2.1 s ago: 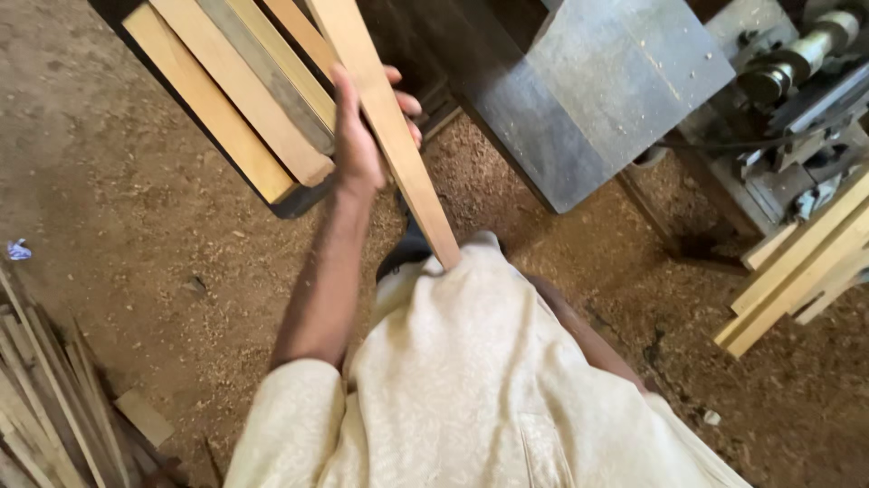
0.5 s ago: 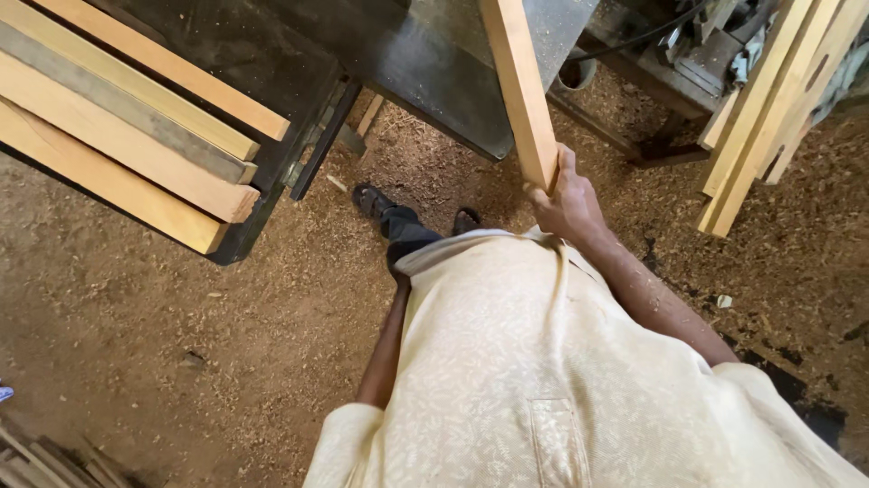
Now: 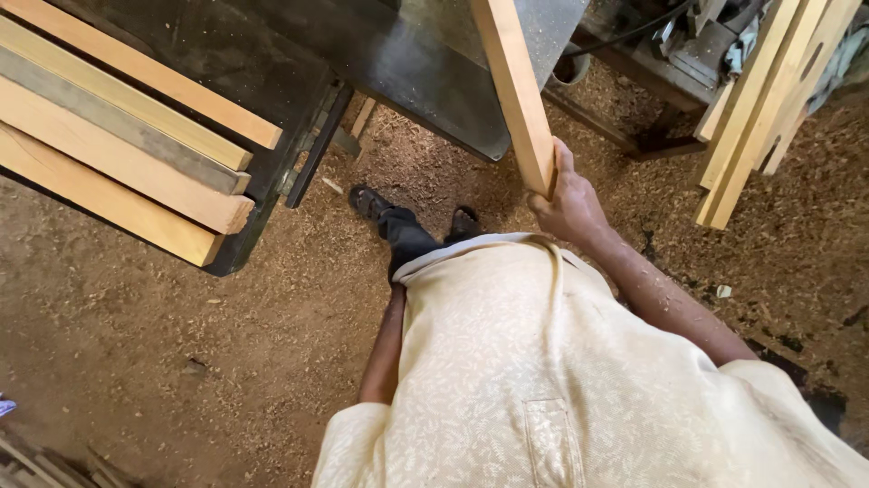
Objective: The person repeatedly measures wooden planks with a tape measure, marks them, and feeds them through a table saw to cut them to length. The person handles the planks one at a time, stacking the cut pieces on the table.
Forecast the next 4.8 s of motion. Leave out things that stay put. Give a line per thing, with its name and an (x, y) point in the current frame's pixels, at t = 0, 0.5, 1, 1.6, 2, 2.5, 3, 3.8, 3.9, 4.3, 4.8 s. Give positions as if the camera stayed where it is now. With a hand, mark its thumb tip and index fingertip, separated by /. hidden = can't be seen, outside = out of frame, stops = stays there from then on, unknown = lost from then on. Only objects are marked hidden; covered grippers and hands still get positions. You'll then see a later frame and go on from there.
curved wooden plank: (505, 61) (525, 88) (535, 89) (514, 105) (515, 121) (517, 124) (538, 170) (554, 201) (554, 199) (529, 191) (407, 40)
white and green tape measure: hidden (370, 340) (493, 258) (403, 225) (421, 224) (420, 224) (407, 161) (387, 146) (389, 148) (302, 217) (210, 265)
left hand: (404, 274)/(409, 283) (365, 311)/(371, 318) (495, 263)/(501, 224) (405, 213)/(399, 209) (421, 217)/(410, 211) (422, 216)/(414, 212) (409, 154)/(403, 152) (392, 136)/(387, 130) (397, 139)/(392, 126) (286, 202)/(282, 160) (209, 253)/(212, 233)
right hand: (536, 196)/(561, 137) (556, 172)/(564, 151) (532, 238)/(539, 238) (535, 210)/(552, 182) (540, 207)/(555, 179) (538, 207)/(554, 178) (589, 314)/(608, 284) (597, 341)/(619, 315) (601, 342)/(618, 314) (644, 326)/(627, 295) (543, 134)/(553, 109)

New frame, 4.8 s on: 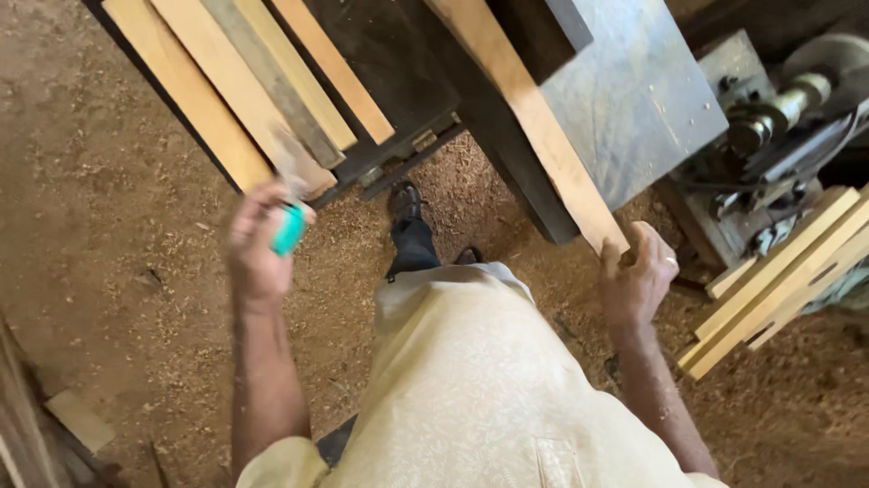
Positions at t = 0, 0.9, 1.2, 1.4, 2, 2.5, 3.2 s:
curved wooden plank: (527, 106) (483, 4) (491, 7) (512, 46) (481, 13) outside outside
white and green tape measure: (287, 228) (241, 154) (229, 135) stops
left hand: (286, 213)/(296, 197) (269, 85)/(228, 61) (468, 34)/outside (504, 21)/outside outside outside outside
right hand: (605, 240)/(623, 224) (498, 59)/(475, 17) (499, 69)/(480, 25) (512, 111)/(499, 67) (487, 65)/(468, 28) (482, 53)/(459, 17) (463, 27)/outside

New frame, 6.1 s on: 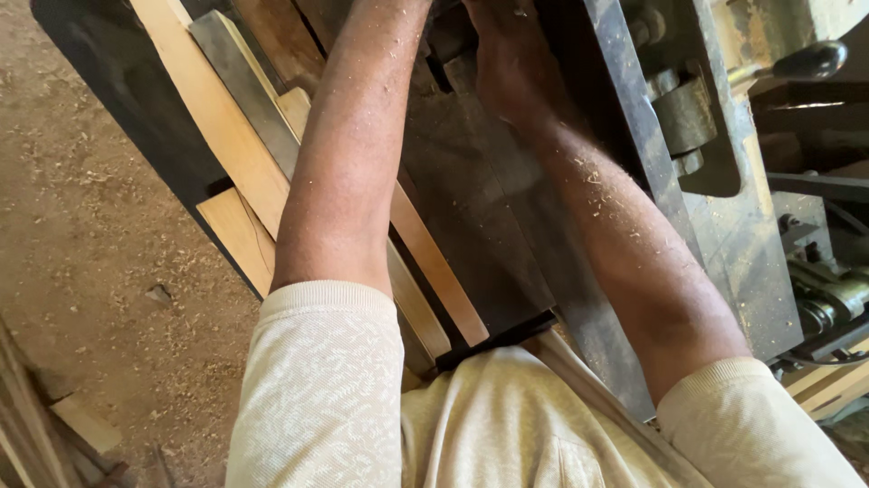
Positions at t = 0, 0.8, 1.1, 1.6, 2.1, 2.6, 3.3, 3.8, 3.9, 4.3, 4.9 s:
curved wooden plank: hidden hidden hidden hidden hidden (443, 56) (568, 334) (680, 447) (722, 486) (751, 476) (728, 472)
white and green tape measure: (327, 351) (327, 351) (327, 351) (327, 351) (327, 351) (325, 319) (540, 473) outside outside outside outside

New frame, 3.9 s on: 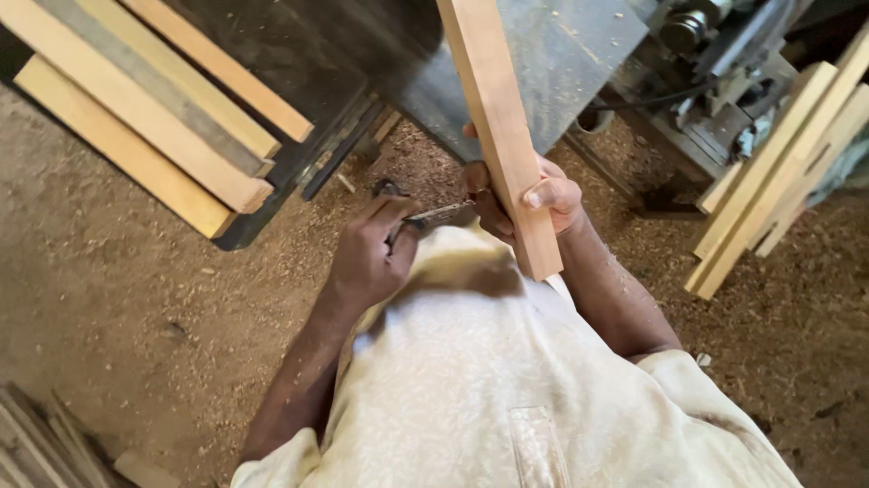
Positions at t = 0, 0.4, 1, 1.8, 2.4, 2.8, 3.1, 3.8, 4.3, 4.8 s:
curved wooden plank: (494, 102) (552, 105) (577, 149) (652, 158) (741, 211) (652, 139) (588, 181) (536, 149) (434, 80) (440, 58)
white and green tape measure: (395, 233) (418, 235) (495, 237) (551, 231) (611, 252) (612, 85) (522, 32) (388, 104) (360, 190) (206, 151)
left hand: (409, 229)/(414, 208) (430, 230)/(427, 233) (507, 231)/(492, 237) (566, 233)/(545, 232) (628, 250)/(607, 247) (633, 83)/(620, 81) (537, 31)/(525, 35) (409, 55)/(403, 27) (361, 149)/(365, 138) (205, 137)/(200, 129)
right hand: (534, 201)/(469, 130) (578, 166)/(526, 109) (626, 149)/(551, 130) (705, 167)/(628, 129) (781, 245)/(726, 185) (624, 318)/(607, 261) (613, 325)/(583, 280) (594, 291)/(570, 243) (536, 204)/(549, 146) (472, 103)/(478, 61)

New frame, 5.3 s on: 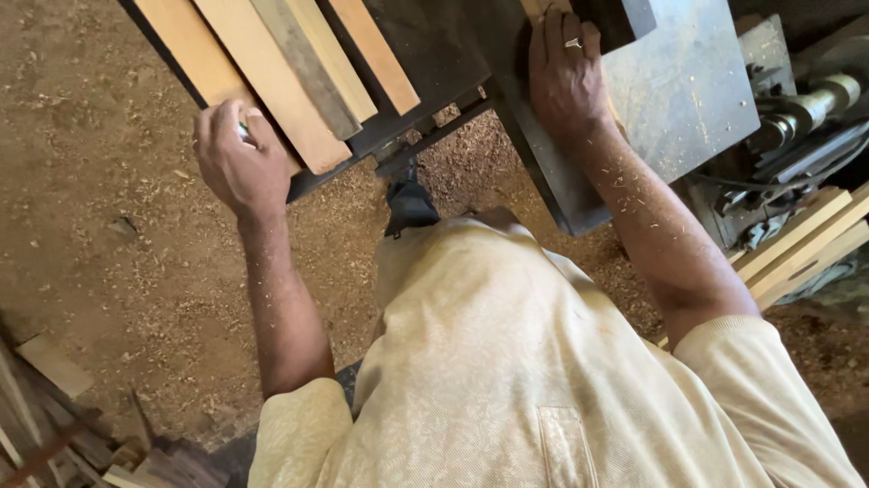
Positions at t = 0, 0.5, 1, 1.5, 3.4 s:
curved wooden plank: (554, 20) (540, 1) outside outside hidden
white and green tape measure: (243, 130) (204, 176) (234, 193) (225, 187) (214, 240)
left hand: (250, 114)/(243, 104) (208, 159)/(205, 155) (235, 176)/(229, 172) (229, 173)/(220, 166) (216, 227)/(203, 223)
right hand: (545, 57)/(550, 20) (550, 25)/outside outside outside unknown

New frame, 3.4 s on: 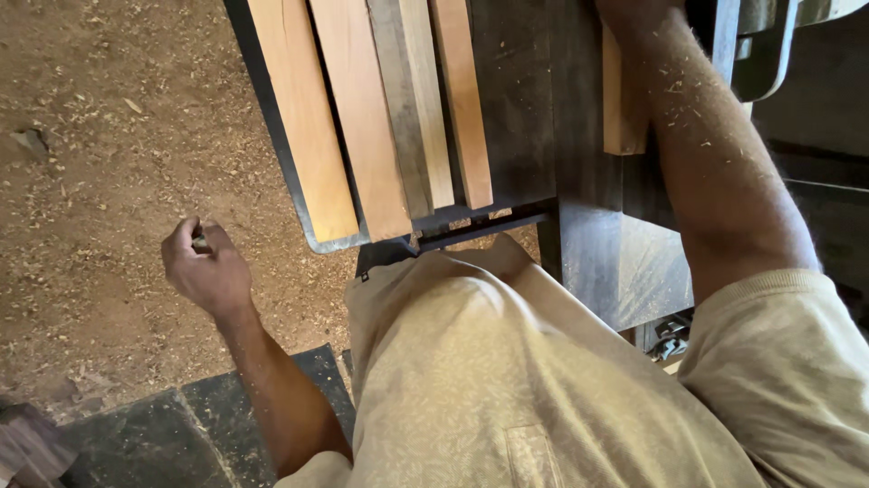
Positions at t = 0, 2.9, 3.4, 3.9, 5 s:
curved wooden plank: hidden outside (679, 35) (693, 396) (661, 403)
white and green tape measure: (201, 241) (182, 284) (125, 167) (428, 268) hidden
left hand: (209, 228)/(193, 219) (187, 254)/(173, 261) (109, 121)/(103, 111) (451, 251)/(462, 238) (381, 306)/(370, 303)

